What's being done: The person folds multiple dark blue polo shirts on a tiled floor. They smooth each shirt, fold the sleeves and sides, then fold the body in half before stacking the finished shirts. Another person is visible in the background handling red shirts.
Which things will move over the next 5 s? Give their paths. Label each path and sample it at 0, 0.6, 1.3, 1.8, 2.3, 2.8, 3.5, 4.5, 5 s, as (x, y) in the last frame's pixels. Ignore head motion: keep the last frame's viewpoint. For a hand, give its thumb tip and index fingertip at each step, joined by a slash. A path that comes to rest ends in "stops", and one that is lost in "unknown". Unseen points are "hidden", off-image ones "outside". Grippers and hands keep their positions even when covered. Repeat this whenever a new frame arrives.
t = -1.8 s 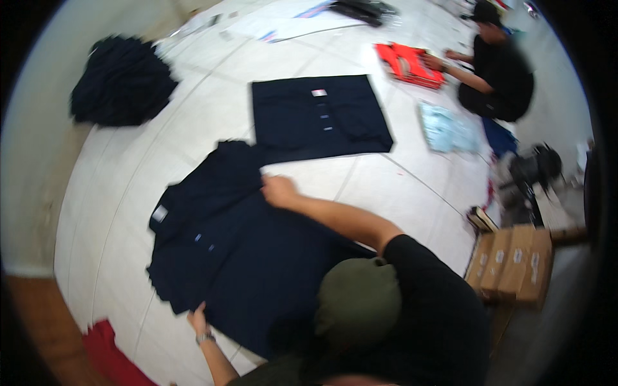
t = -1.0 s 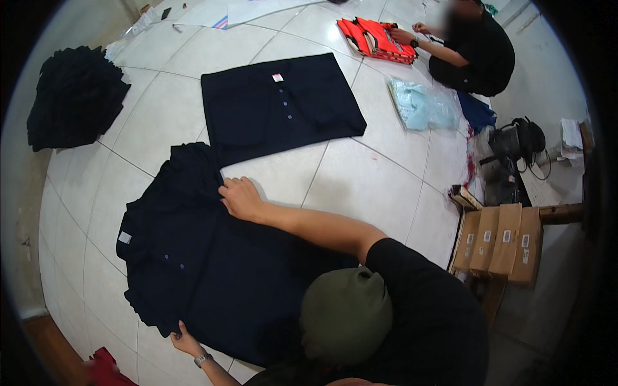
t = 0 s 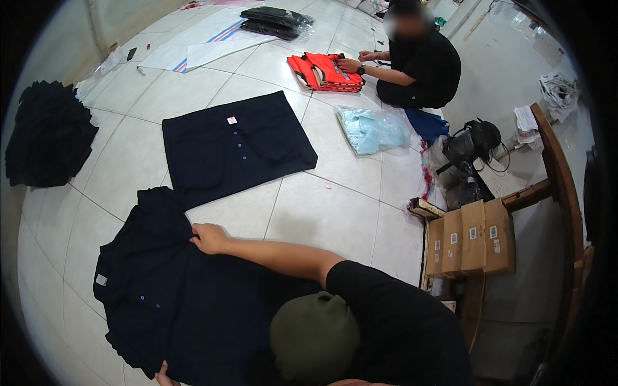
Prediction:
left hand: (163, 359)/(156, 356) (151, 364)/(151, 357) (158, 357)/(150, 361) (169, 358)/(168, 361) (168, 360)/(165, 360) (162, 361)/(165, 356) (171, 362)/(166, 361) (159, 362)/(156, 361) (164, 361)/(157, 362)
right hand: (192, 240)/(196, 234) (191, 239)/(197, 232) (193, 244)/(198, 232) (196, 272)/(182, 250) (207, 279)/(194, 257) (198, 244)/(204, 234) (191, 244)/(200, 235) (193, 242)/(205, 238) (192, 242)/(205, 238)

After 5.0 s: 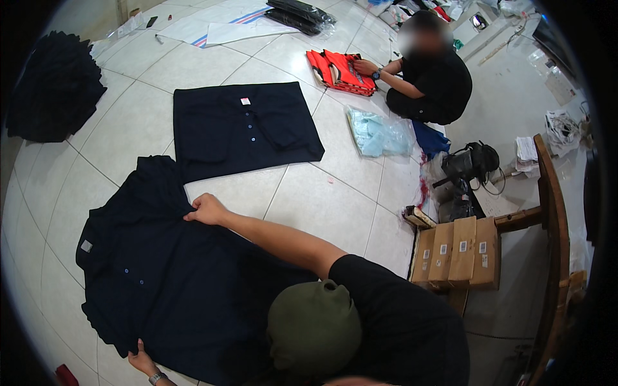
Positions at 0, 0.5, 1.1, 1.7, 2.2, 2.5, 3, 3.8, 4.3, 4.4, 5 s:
dark blue polo shirt bundle: (188, 286) (188, 285) (185, 291) (164, 285) (62, 250) (159, 274) (180, 282) (195, 287) (190, 291) (198, 284) (186, 295)
left hand: (139, 339)/(132, 340) (137, 343)/(135, 337) (117, 359)/(107, 357) unknown
right hand: (186, 218)/(200, 215) (185, 217)/(198, 214) (182, 209)/(185, 178) (167, 121)/(171, 88) (185, 115)/(177, 99) (248, 222)/(244, 214) (273, 239)/(276, 228) (193, 216)/(179, 192) (218, 224)/(205, 212) (218, 219)/(205, 211) (188, 225)/(190, 223)

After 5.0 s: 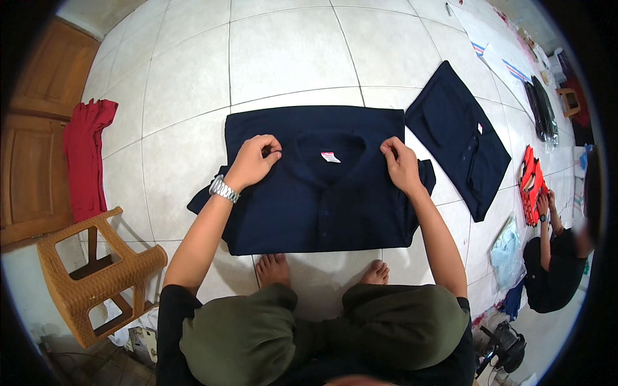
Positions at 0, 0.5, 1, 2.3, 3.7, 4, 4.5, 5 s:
dark blue polo shirt bundle: (317, 183) (317, 181) (317, 174) (319, 167) (323, 169) (335, 178) (329, 182) (327, 177)
left hand: (279, 157)/(276, 153) (293, 160)/(288, 151) (296, 162)/(293, 148) (281, 186)/(300, 165) (273, 205)/(286, 180) (264, 184)/(271, 157) (256, 171)/(242, 149) (239, 166)/(228, 154)
right hand: (381, 148)/(383, 149) (367, 150)/(371, 146) (358, 162)/(362, 151) (356, 165)/(355, 160) (354, 186)/(351, 177) (364, 191)/(368, 161) (378, 176)/(385, 160) (376, 174)/(389, 153)

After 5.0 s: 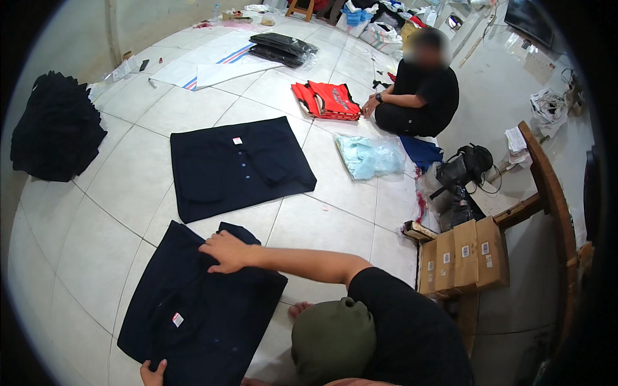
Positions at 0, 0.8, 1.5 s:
dark blue polo shirt bundle: (201, 309) (202, 306) (211, 298)
left hand: (162, 361)/(151, 361) outside (230, 312)/(221, 296)
right hand: (216, 272)/(205, 248) (236, 258)/(225, 242) (270, 268)/(269, 260)

